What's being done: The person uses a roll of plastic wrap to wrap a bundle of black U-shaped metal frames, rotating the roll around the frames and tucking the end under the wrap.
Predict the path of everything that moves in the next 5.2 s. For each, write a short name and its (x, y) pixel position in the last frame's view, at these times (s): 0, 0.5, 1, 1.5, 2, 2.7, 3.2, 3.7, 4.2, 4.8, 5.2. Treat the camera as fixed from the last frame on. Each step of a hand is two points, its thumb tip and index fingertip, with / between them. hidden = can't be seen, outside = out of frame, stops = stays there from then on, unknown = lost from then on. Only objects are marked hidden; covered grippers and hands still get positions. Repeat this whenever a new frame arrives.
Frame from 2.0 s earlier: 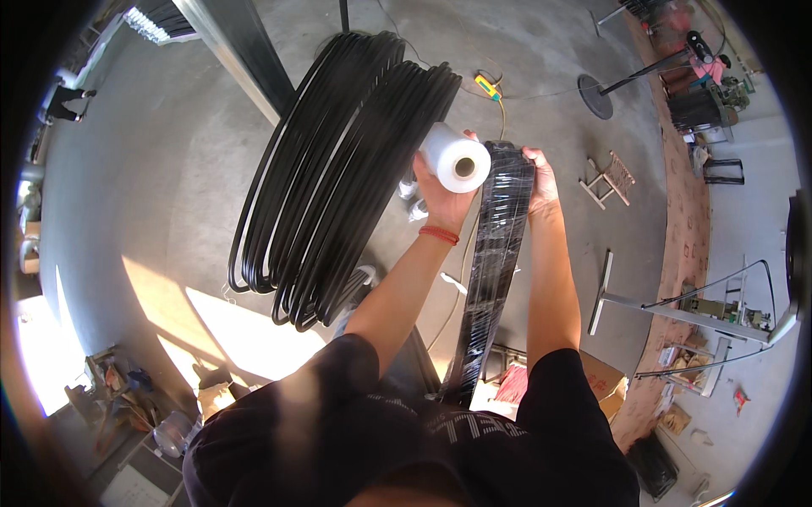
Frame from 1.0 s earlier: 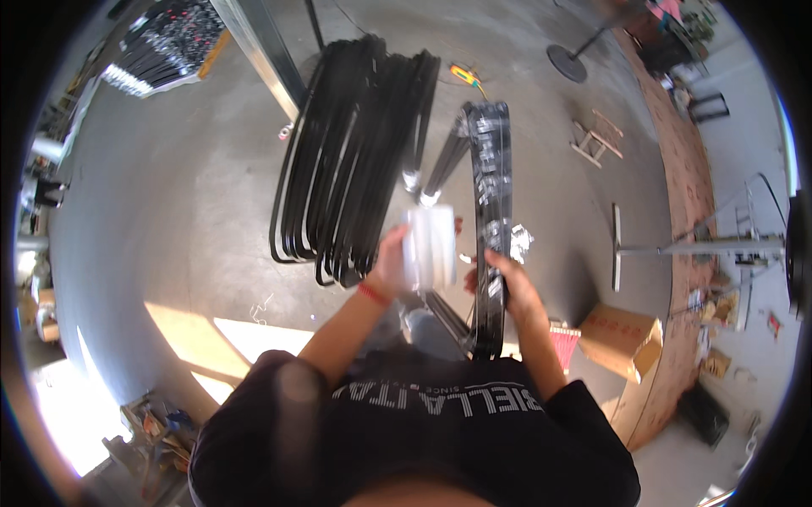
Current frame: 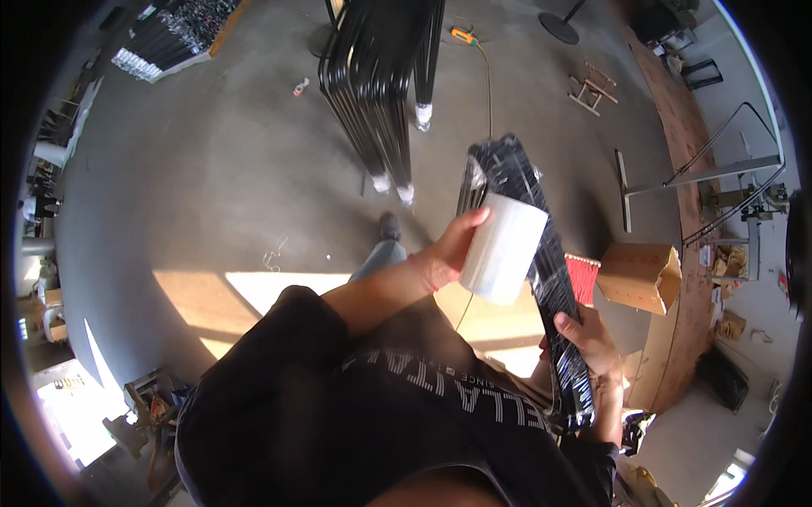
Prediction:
roll of clear plastic wrap: (504, 248) (427, 310) (296, 313) (205, 90) (244, 33) (307, 33) (209, 33) (56, 285) hidden (474, 98) (433, 67)
plastic-wrapped bundle of black U-shaped frames: (548, 273) (475, 313) (384, 294) (248, 106) (261, 71) (326, 73) (295, 63) stops
left hand: (476, 205)/(524, 223) (406, 274)/(452, 279) (237, 279)/(321, 254) (169, 79)/(212, 59) (234, 18)/(253, 17) (296, 18)/(319, 20) (190, 24)/(231, 5) unknown
right hand: (558, 312)/(552, 315) (486, 363)/(486, 355) (401, 345)/(411, 323) (227, 113)/(245, 123) (248, 62)/(252, 75) (313, 66)/(334, 78) (151, 28)/outside unknown

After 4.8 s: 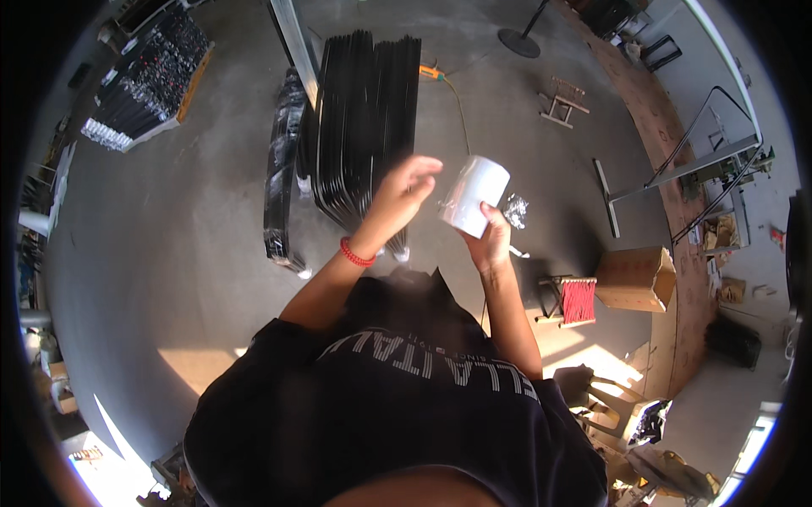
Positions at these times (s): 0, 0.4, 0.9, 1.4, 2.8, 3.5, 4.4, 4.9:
roll of clear plastic wrap: (475, 195) (427, 161) (444, 161) (435, 182) (448, 196) (435, 207) (438, 217) (435, 225)
stack of black U-shaped metal frames: (343, 114) (343, 114) (340, 134) (334, 112) (337, 130) stops
left hand: (431, 178)/(440, 167) (365, 201)/(387, 168) (382, 219)/(366, 190) (377, 204)/(377, 213) (419, 207)/(423, 204) (397, 191)/(400, 193) (392, 198)/(397, 194) (382, 193)/(387, 196)
right hand: (483, 204)/(468, 185) (451, 158)/(420, 152) (469, 150)/(428, 152) (453, 175)/(421, 176) (450, 219)/(444, 182) (450, 224)/(434, 192) (442, 234)/(434, 197) (438, 242)/(437, 201)

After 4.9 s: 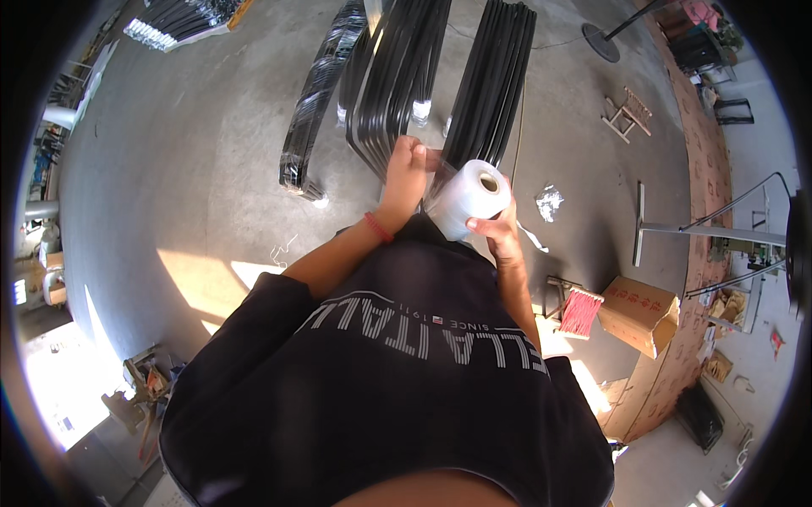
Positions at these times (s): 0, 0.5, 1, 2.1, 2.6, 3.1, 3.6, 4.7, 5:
roll of clear plastic wrap: (469, 199) (461, 195) (465, 208) hidden (440, 136) (466, 135) (436, 153) (523, 190) (531, 176)
bundle of black U-shaped metal frames: (491, 86) (491, 86) (487, 86) (483, 89) (494, 99) (516, 114) (524, 102) (494, 109) (494, 109)
left hand: (421, 147)/(426, 151) (448, 145)/(468, 152) (443, 145)/(462, 152) (440, 150)/(442, 146) (458, 148)/(422, 124) (469, 145)/(450, 120) (461, 169)/(425, 147) (531, 214)/(515, 168) (494, 142)/(481, 132)
right hand: (468, 220)/(479, 174) (444, 216)/(473, 172) (459, 235)/(467, 188) (452, 141)/(449, 132) (459, 157)/(444, 149) (525, 189)/(516, 174) (489, 191)/(505, 165) (493, 206)/(534, 181) (519, 184)/(528, 167)

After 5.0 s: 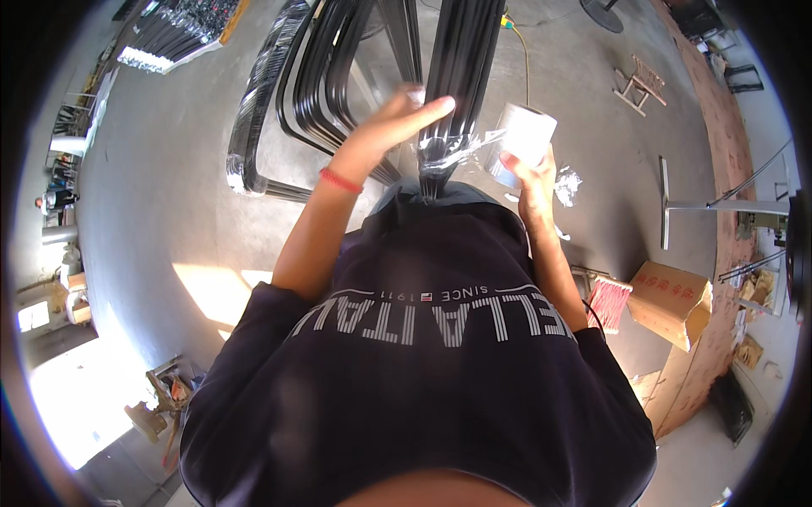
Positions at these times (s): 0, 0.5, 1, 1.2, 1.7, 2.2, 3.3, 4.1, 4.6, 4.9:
roll of clear plastic wrap: (521, 144) (421, 108) (386, 139) (391, 141) (376, 159) (363, 178) (564, 187) (416, 98) (386, 111) (476, 143)
bundle of black U-shaped metal frames: (459, 63) (475, 70) (451, 82) (451, 82) (456, 81) (460, 70) stops
left hand: (451, 100)/(445, 96) (473, 103)/(482, 127) (398, 171)/(386, 142) (399, 153)/(397, 131) (403, 179)/(352, 147) (393, 199)/(344, 166) (550, 219)/(544, 160) (427, 115)/(426, 91) (409, 133)/(367, 108) (447, 141)/(427, 122)
right hand: (506, 155)/(518, 135) (441, 123)/(437, 117) (394, 155)/(383, 134) (413, 144)/(400, 135) (454, 175)/(435, 130) (443, 172)/(457, 121) (540, 193)/(592, 180) (442, 85)/(428, 87) (475, 97)/(465, 98) (460, 126)/(470, 98)

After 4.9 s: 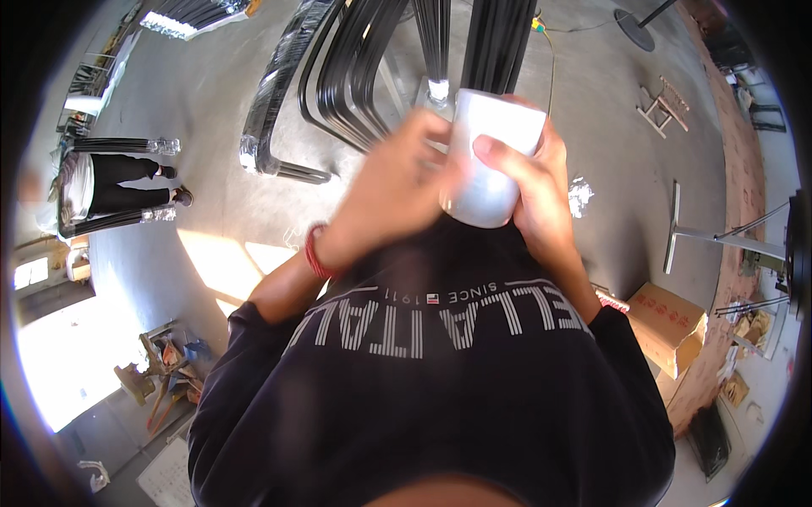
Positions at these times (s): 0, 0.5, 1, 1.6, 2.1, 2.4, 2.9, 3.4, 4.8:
roll of clear plastic wrap: (492, 157) (543, 115) (408, 67) (423, 78) (438, 65) (521, 83) (573, 91) (439, 86) (464, 63)
bundle of black U-shaped metal frames: (497, 51) (508, 57) (480, 25) (480, 25) (480, 25) (480, 25) (508, 47) stops
left hand: (463, 152)/(444, 128) (520, 55)/(534, 83) (403, 73)/(381, 26) (416, 98)/(397, 69) (450, 67)/(409, 66) (513, 66)/(476, 55) outside/(552, 13) (464, 11)/outside (488, 57)/(474, 60)
right hand: (479, 141)/(491, 108) (550, 97)/(532, 96) (430, 75)/(409, 80) (430, 75)/(410, 80) (504, 75)/(488, 77) (525, 59)/(523, 61) (557, 67)/(559, 45) (451, 57)/(439, 61) (489, 65)/(477, 70)

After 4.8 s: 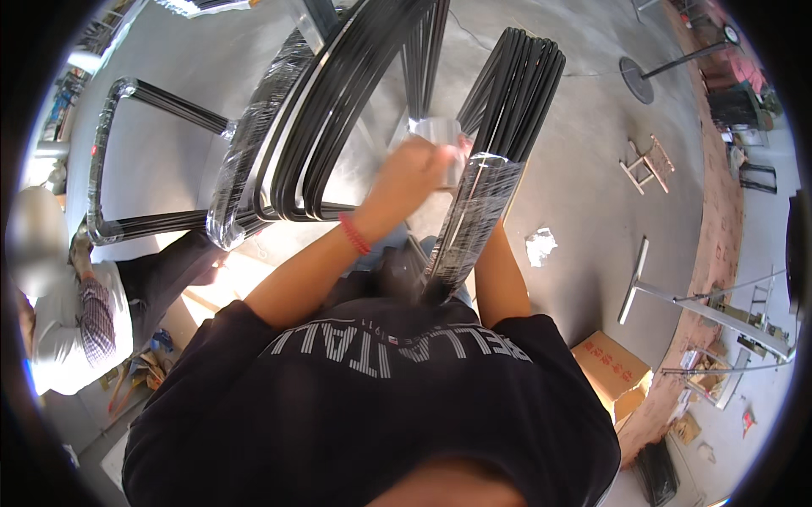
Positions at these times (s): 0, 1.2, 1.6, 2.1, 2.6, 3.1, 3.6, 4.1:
roll of clear plastic wrap: (434, 150) (547, 172) (428, 88) (459, 84) (544, 78) (575, 119) (464, 113) (468, 116)
bundle of black U-shaped metal frames: (495, 162) (500, 138) (458, 115) (458, 115) (458, 115) (500, 145) (499, 140) (505, 147)
left hand: (454, 163)/(441, 156) (528, 88)/(541, 110) (435, 80)/(408, 69) (451, 68)/(464, 80) (536, 93)/(502, 62) (551, 86)/(560, 84) (555, 90)/(554, 90) (504, 85)/(544, 107)
right hand: (462, 147)/(449, 149) (570, 159)/(545, 145) (464, 108)/(445, 99) (489, 91)/(469, 83) (562, 76)/(541, 72) (588, 103)/(570, 102) (490, 108)/(470, 105) (490, 107)/(467, 104)

